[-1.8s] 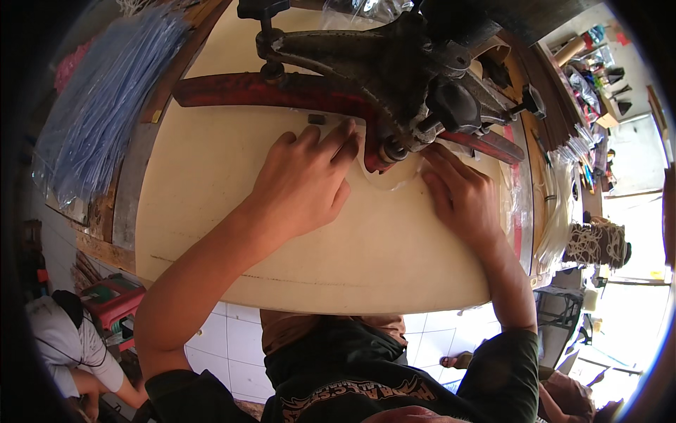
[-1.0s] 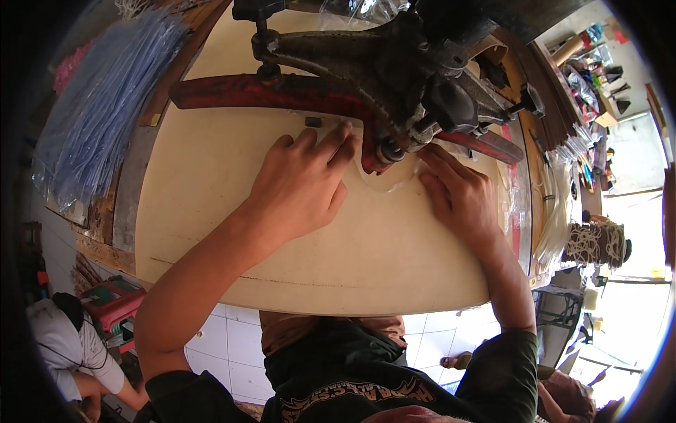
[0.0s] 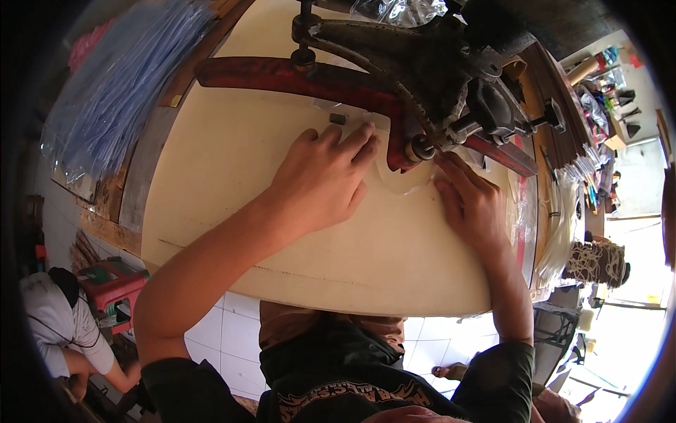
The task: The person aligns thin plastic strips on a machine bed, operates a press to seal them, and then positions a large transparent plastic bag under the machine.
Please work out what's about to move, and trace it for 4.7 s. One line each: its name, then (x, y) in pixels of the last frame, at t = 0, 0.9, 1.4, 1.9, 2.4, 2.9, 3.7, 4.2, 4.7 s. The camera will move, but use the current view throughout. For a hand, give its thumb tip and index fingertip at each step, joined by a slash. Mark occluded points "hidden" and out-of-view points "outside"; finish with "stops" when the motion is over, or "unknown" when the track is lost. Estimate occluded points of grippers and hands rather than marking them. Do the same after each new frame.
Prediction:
clear plastic bag with strip handle: (399, 104) (405, 102) (422, 81) stops
left hand: (346, 173)/(367, 139) (348, 168)/(368, 139) (416, 391)/(409, 357) outside (265, 222)/(255, 220) (197, 192)/(196, 192) (180, 200)/(186, 210) (174, 198)/(182, 202) (175, 199)/(182, 204)
right hand: (444, 184)/(442, 162) (447, 182)/(447, 169) (477, 181)/(486, 202) (475, 220)/(477, 219) (475, 247)/(479, 233) (507, 264)/(508, 260) (511, 268)/(508, 268) stops

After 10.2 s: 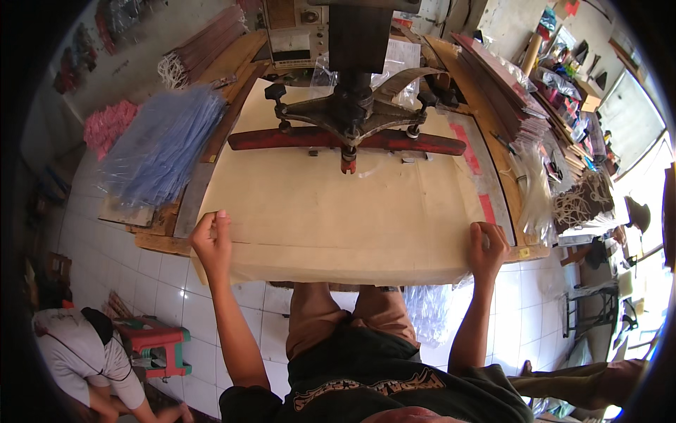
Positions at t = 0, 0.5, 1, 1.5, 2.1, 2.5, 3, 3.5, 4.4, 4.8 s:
clear plastic bag with strip handle: (359, 114) (359, 114) (360, 113) (353, 116) (352, 120) (354, 123) (354, 124) (348, 125) (341, 137) (343, 136)
left hand: (221, 210)/(224, 220) (221, 210)/(225, 218) (219, 211)/(224, 220) (313, 170)/(313, 153) (320, 155)/(318, 158) (325, 155)/(321, 159) (316, 155)/(316, 151) (307, 161)/(306, 161) (297, 171)/(295, 172) (297, 165)/(296, 165)
right hand: (477, 226)/(477, 226) (434, 208)/(438, 197) (398, 161)/(398, 152) (395, 159)/(397, 158) (393, 160)/(396, 158) (395, 162)/(394, 157) (388, 162)/(389, 160) (382, 171)/(383, 167) (377, 184)/(377, 181) (382, 184)/(380, 179)

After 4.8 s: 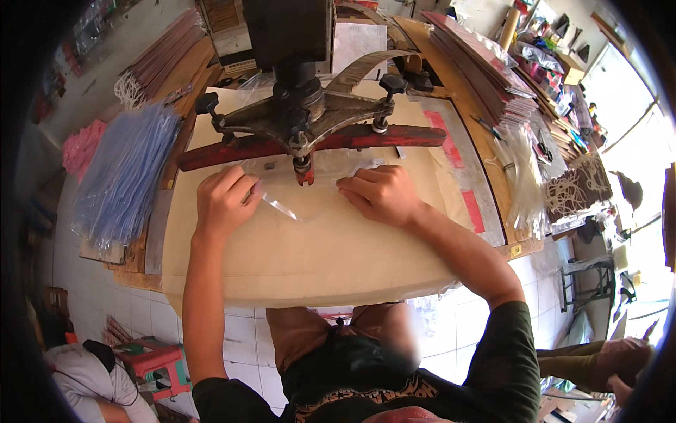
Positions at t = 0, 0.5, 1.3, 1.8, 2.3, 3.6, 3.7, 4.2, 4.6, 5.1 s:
clear plastic bag with strip handle: (296, 146) (299, 147) (238, 226) (221, 263) (244, 395) (337, 266) (345, 268) (353, 262) (357, 289) (353, 291)
left hand: (252, 184)/(250, 184) (252, 191)/(252, 186) (179, 244)/(176, 245) (164, 286)/(161, 283) (133, 340)/(130, 315) (231, 246)/(231, 221) (239, 240)/(237, 214) (246, 224)/(243, 207) (281, 244)/(275, 228) (266, 242)/(265, 226)
right hand: (348, 192)/(345, 187) (354, 183)/(351, 177) (330, 234)/(322, 212) (292, 294)/(284, 289) (212, 323)/(178, 274) (453, 168)/(458, 158) (457, 170)/(460, 163) (453, 174)/(448, 163) (401, 177)/(392, 150) (355, 171)/(318, 120)

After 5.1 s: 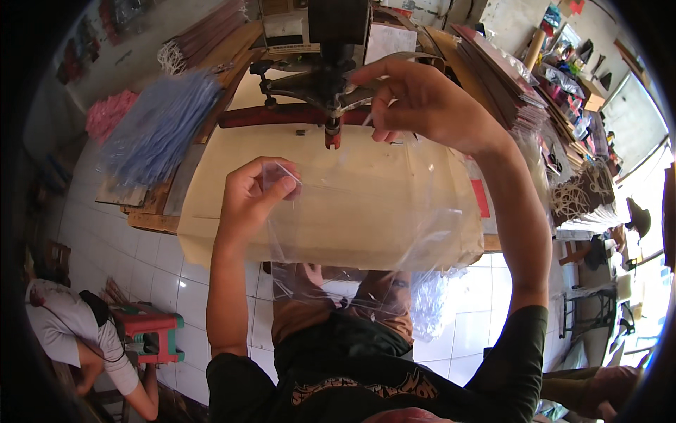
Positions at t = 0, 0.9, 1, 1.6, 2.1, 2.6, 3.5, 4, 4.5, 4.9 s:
clear plastic bag with strip handle: (364, 233) (372, 227) (373, 226) (375, 224) (362, 231) (357, 239) (355, 253) (356, 263) stops
left hand: (293, 180)/(294, 170) (296, 161)/(299, 147) (298, 161)/(300, 146) (299, 159)/(299, 150) (282, 164)/(283, 159) (285, 167)/(286, 154) (287, 184)/(292, 173) (290, 196)/(292, 188) (290, 190)/(291, 180) (290, 191)/(294, 187)
right hand: (379, 119)/(354, 81) (379, 87)/(359, 55) (380, 85)/(361, 54) (384, 84)/(367, 57) (447, 165)/(432, 149) (443, 185)/(438, 170) (443, 183)/(436, 173) (442, 197)/(438, 192) (438, 195)/(439, 189) (433, 195)/(433, 187)

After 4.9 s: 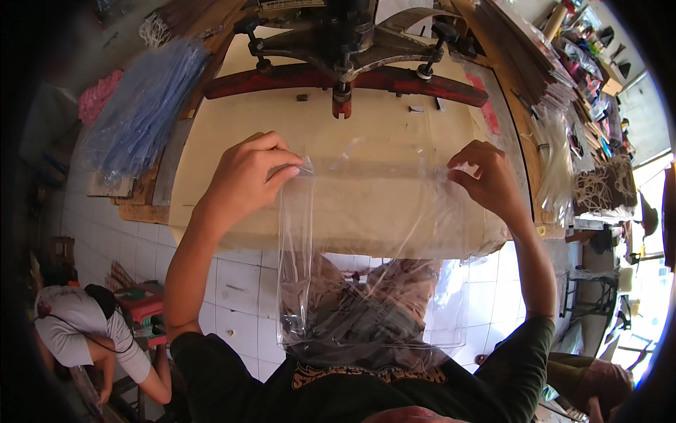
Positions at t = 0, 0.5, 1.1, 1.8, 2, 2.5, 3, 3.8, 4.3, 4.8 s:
clear plastic bag with strip handle: (370, 256) (371, 260) (375, 258) (369, 258) (369, 258) (368, 258) (369, 252) (377, 222) (379, 221) (438, 286)
left hand: (290, 171)/(295, 165) (291, 183)/(293, 183) (291, 185)/(295, 181) (281, 200)/(294, 183) (289, 203)/(293, 185) (300, 186)/(292, 152) (300, 188)/(283, 145) (296, 154)/(294, 141) (287, 150)/(283, 145) (447, 181)/(450, 141)
right hand: (456, 174)/(456, 165) (459, 182)/(459, 180) (464, 197)/(460, 191) (460, 215)/(458, 206) (458, 210)/(453, 202) (450, 195)/(460, 171) (450, 198)/(464, 181) (476, 168)/(473, 163) (498, 192)/(497, 188) (462, 242)/(439, 144)

